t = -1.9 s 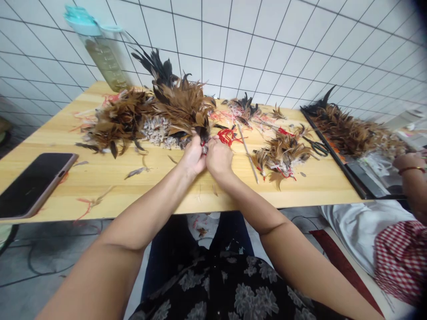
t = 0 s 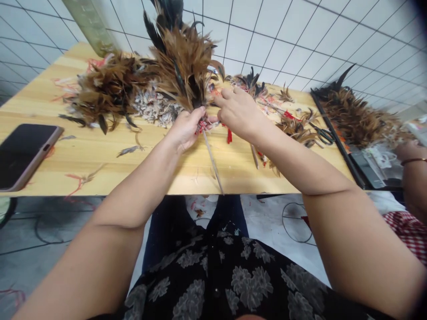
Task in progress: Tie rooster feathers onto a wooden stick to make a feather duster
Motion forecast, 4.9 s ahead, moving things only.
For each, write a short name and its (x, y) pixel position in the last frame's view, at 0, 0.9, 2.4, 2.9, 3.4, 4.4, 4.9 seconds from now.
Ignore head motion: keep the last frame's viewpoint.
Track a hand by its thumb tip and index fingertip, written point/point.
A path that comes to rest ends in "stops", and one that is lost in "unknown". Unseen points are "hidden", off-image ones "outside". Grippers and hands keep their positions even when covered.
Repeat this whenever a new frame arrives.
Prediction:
feather duster on wooden stick: (185, 64) (188, 59) (178, 74) (181, 90) (169, 69) (156, 64) (157, 61)
right hand: (215, 113)/(223, 124) (203, 96)/(203, 101) (200, 113)/(204, 110) (193, 126)/(191, 131) (203, 121)/(201, 123) (203, 119)/(205, 109) (209, 119)/(206, 114)

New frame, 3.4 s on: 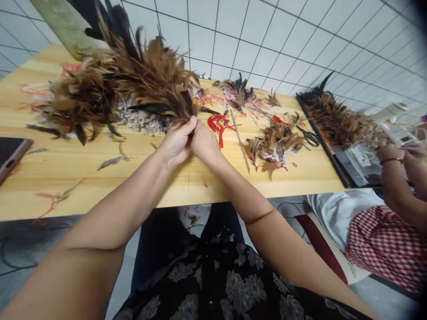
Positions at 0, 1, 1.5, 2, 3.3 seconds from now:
feather duster on wooden stick: (153, 76) (140, 71) (140, 67) (142, 67) (184, 52)
left hand: (200, 114)/(200, 120) (194, 105)/(202, 109) (198, 111)/(203, 109) (198, 108)/(206, 104) (192, 125)/(189, 115)
right hand: (192, 128)/(191, 129) (192, 126)/(194, 116) (198, 126)/(195, 121) (196, 121)/(197, 121) (215, 115)/(210, 116)

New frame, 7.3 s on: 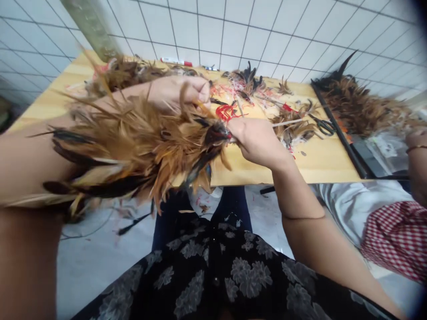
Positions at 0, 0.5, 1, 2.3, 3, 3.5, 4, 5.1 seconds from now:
feather duster on wooden stick: (147, 147) (178, 27) (174, 112) (246, 44) (229, 55) (234, 58) (221, 67) (185, 59)
left hand: (198, 69)/(190, 76) (217, 98)/(203, 112) (222, 115)/(222, 112) unknown
right hand: (235, 134)/(226, 137) (234, 105)/(227, 104) (227, 120)/(223, 126) (237, 120)/(243, 120) (229, 119)/(233, 111) (229, 119)/(235, 112) (229, 112)/(227, 117) (225, 116)/(226, 120)

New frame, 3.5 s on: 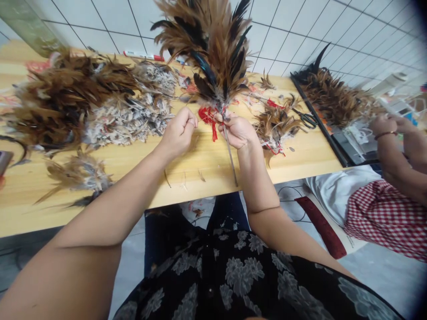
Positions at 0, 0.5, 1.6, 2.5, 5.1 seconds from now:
feather duster on wooden stick: (213, 53) (199, 64) (155, 55) (305, 47) (287, 41)
large bundle of red yarn: hidden hidden (383, 118) (383, 118) (248, 126)
left hand: (199, 118)/(192, 127) (194, 117)/(184, 126) (204, 125)/(198, 131) (217, 128)/(216, 132) unknown
right hand: (214, 122)/(220, 115) (213, 114)/(212, 120) (210, 118)/(211, 123) (290, 95)/(290, 99) (284, 81)/(286, 96)

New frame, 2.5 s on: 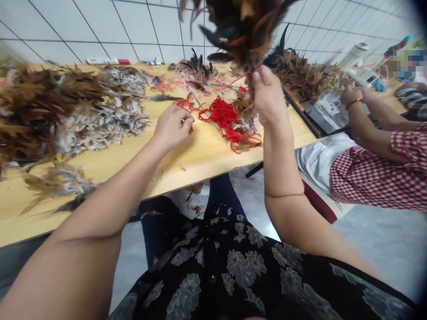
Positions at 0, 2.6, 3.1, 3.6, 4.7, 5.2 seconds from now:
feather duster on wooden stick: (247, 27) (230, 23) (290, 6) outside (365, 18) outside
large bundle of red yarn: (225, 120) (219, 112) (238, 101) (251, 89) (216, 104) (216, 104)
right hand: (248, 75)/(248, 79) (238, 63)/(244, 77) (283, 47)/(289, 28) (315, 0)/outside (355, 30)/(359, 29) (280, 43)/(291, 54)

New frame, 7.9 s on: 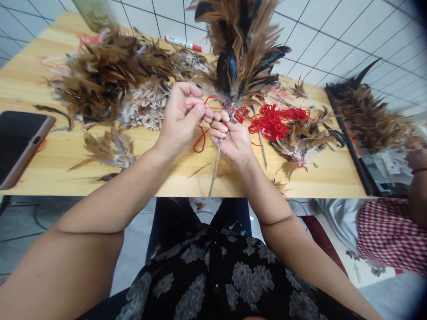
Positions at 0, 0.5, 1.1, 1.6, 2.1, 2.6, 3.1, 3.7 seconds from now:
feather duster on wooden stick: (239, 53) (243, 58) (242, 52) (241, 46) (237, 54) (210, 84) (205, 89) (206, 93)
single strand of red yarn: (200, 142) (200, 143) (194, 143) (202, 123) (202, 108) (196, 153) stops
left hand: (208, 101)/(199, 97) (212, 111)/(206, 109) (201, 97)/(199, 98) (222, 112)/(207, 111) (218, 116)/(202, 111) (210, 118)/(199, 119) (208, 125)/(203, 119) (207, 131)/(205, 125)
right hand: (216, 115)/(227, 118) (218, 112)/(230, 118) (215, 112)/(229, 120) (213, 113)/(226, 126) (214, 117)/(224, 142) (205, 130)/(208, 129) (207, 139)/(204, 134) (215, 139)/(218, 147)

